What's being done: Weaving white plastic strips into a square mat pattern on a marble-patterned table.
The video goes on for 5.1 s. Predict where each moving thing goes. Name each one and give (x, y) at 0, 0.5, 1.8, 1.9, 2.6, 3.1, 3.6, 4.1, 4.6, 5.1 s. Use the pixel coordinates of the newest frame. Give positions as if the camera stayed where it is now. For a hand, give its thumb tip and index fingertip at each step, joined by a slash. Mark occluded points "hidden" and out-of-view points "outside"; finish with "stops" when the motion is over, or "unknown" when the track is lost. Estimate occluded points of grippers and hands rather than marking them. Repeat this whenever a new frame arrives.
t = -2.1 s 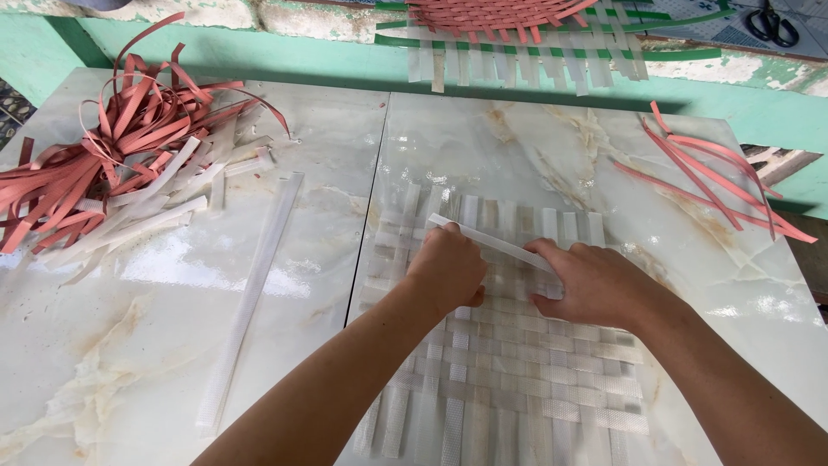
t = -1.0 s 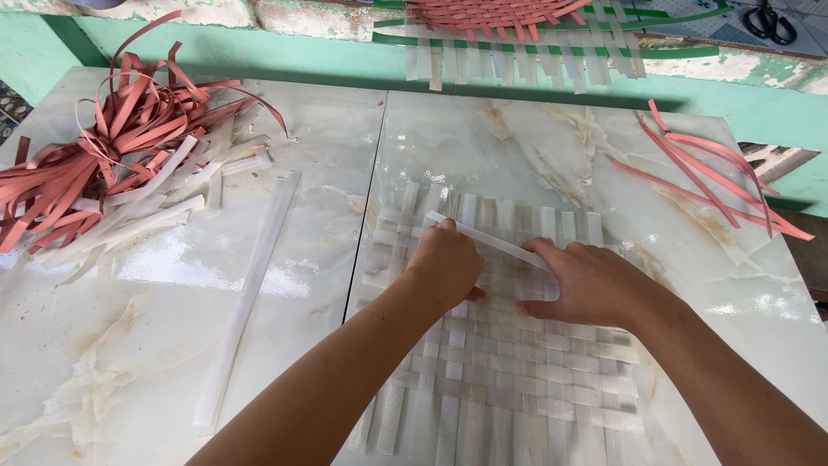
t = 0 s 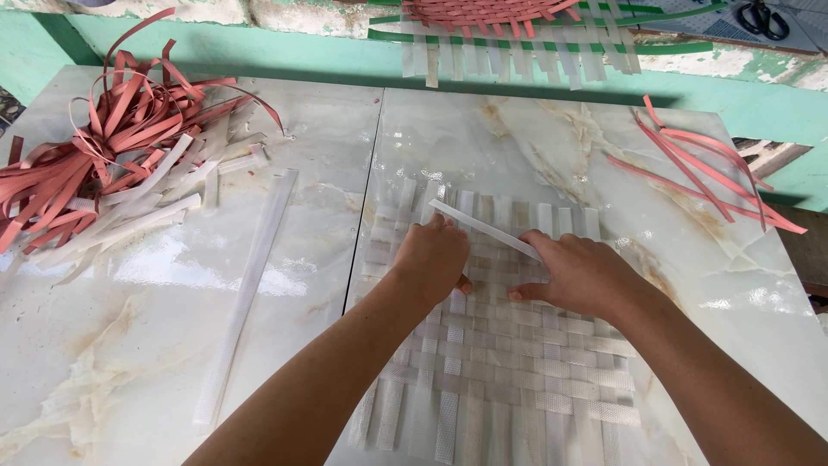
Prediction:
single white plastic strip: (520, 246) (682, 320) (672, 318) stops
left hand: (474, 275)/(461, 247) (472, 280)/(460, 239) (478, 328)/(476, 301) (478, 328)/(469, 315) (480, 328)/(478, 315) (481, 328)/(480, 306) (483, 330)/(480, 306) (484, 330)/(481, 303) (492, 337)/(477, 338) (491, 337)/(478, 324)
right hand: (506, 302)/(520, 249) (620, 219)/(608, 212) (523, 349)/(528, 314) (505, 355)/(516, 319) (498, 355)/(524, 322) (498, 356)/(523, 314) (497, 355)/(523, 309) (497, 354)/(523, 307) (515, 353)/(529, 329) (505, 359)/(517, 325)

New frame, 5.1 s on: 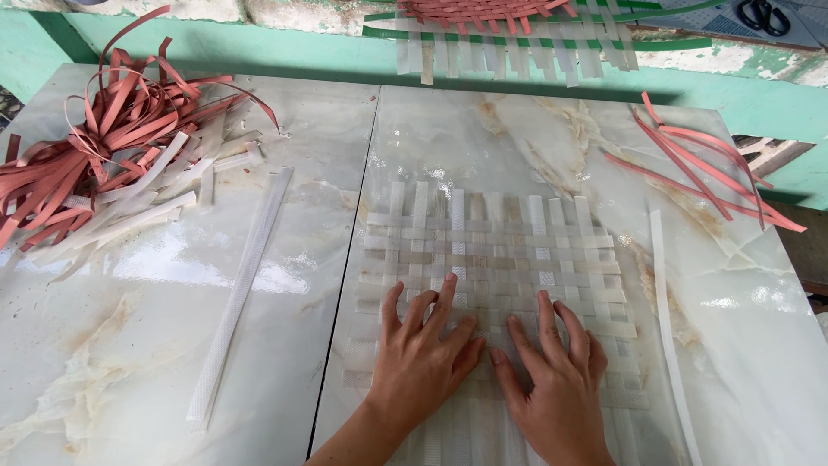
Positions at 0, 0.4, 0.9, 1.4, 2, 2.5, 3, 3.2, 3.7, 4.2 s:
left hand: (481, 335)/(469, 323) (482, 335)/(470, 319) (478, 364)/(465, 336) (484, 393)/(452, 348) (482, 384)/(452, 338) (482, 388)/(452, 330) (470, 384)/(449, 355) (467, 386)/(450, 357) (466, 383)/(452, 347) (466, 384)/(454, 350)
right hand: (496, 358)/(508, 324) (493, 359)/(509, 322) (549, 357)/(550, 328) (537, 381)/(549, 354) (531, 378)/(540, 345) (528, 380)/(540, 336) (538, 379)/(541, 359) (537, 378)/(540, 362) (532, 378)/(539, 353) (540, 378)/(542, 358)

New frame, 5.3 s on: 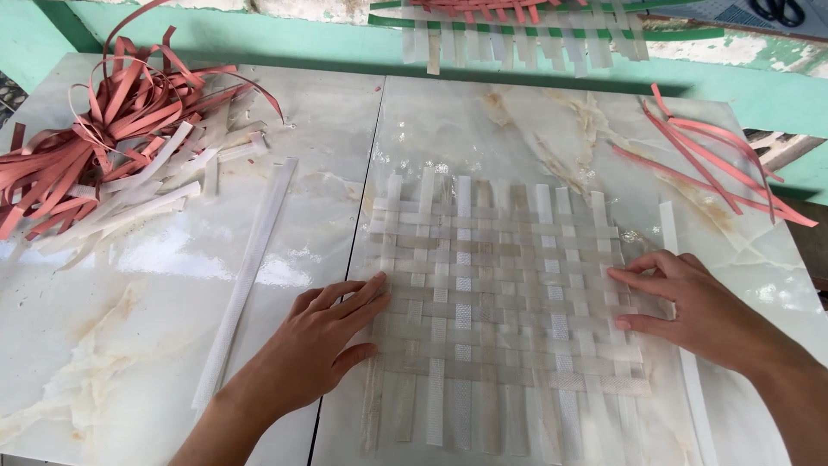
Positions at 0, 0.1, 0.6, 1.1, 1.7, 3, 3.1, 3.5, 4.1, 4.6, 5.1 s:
left hand: (373, 348)/(389, 299) (373, 350)/(390, 297) (374, 352)/(392, 299) (372, 350)/(390, 300) (373, 349)/(390, 296) (372, 368)/(383, 282) (373, 366)/(386, 282) (375, 357)/(386, 288) (375, 371)/(390, 279) (380, 366)/(398, 276) (378, 362)/(398, 279)
right hand: (618, 323)/(606, 275) (618, 325)/(608, 276) (607, 322)/(598, 272) (601, 319)/(595, 265) (604, 310)/(596, 263) (601, 331)/(596, 279) stops

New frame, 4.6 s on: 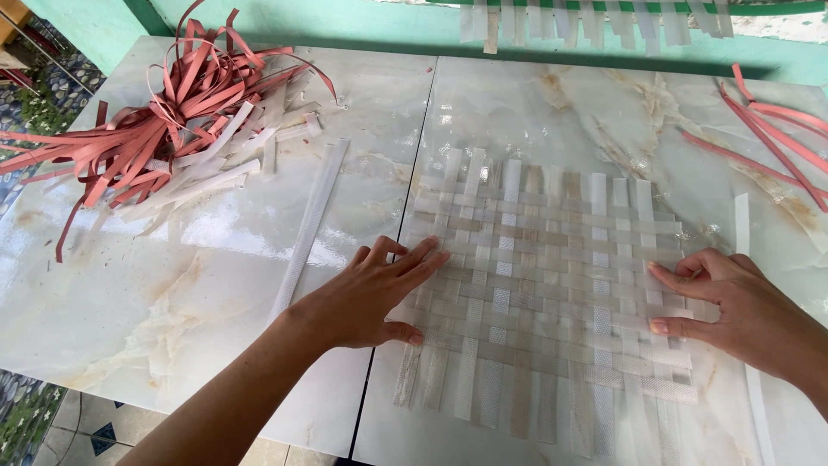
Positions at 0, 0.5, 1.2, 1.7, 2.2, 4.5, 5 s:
left hand: (424, 342)/(445, 256) (422, 338)/(445, 259) (424, 334)/(445, 258) (425, 335)/(453, 264) (423, 346)/(452, 272) (263, 311)/(275, 286) unknown
right hand: (658, 326)/(652, 271) (658, 326)/(650, 272) (659, 327)/(651, 272) (655, 327)/(649, 273) (655, 325)/(647, 270) (682, 374)/(673, 350) (677, 375)/(669, 354)

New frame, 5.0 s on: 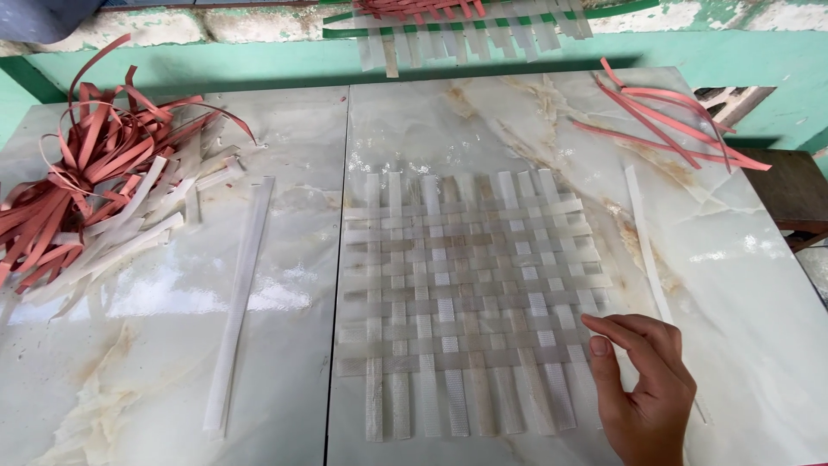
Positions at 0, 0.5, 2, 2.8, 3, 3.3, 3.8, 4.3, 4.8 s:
right hand: (597, 337)/(587, 320) (541, 335)/(538, 302) (497, 325)/(492, 283) (507, 350)/(493, 282) (507, 353)/(493, 283) (508, 354)/(494, 284) (512, 353)/(497, 288) (514, 347)/(497, 289) (507, 380)/(493, 291)

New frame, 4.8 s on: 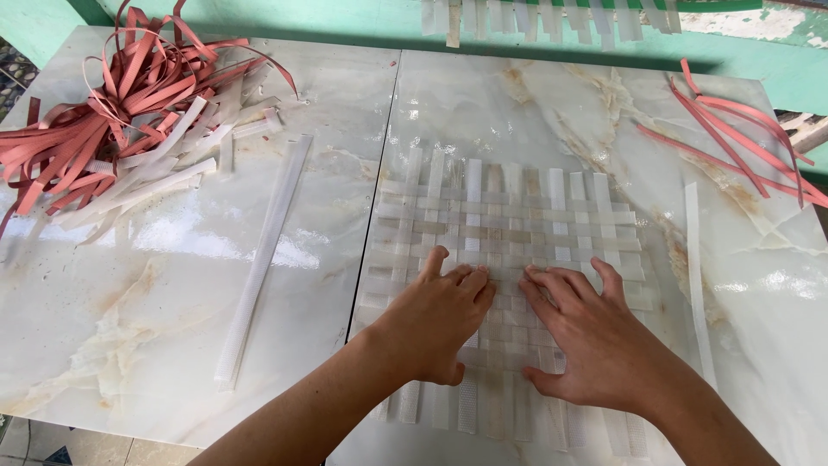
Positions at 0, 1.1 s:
left hand: (461, 376)/(484, 292) (485, 318)/(492, 258)
right hand: (521, 377)/(523, 286) (530, 329)/(523, 292)

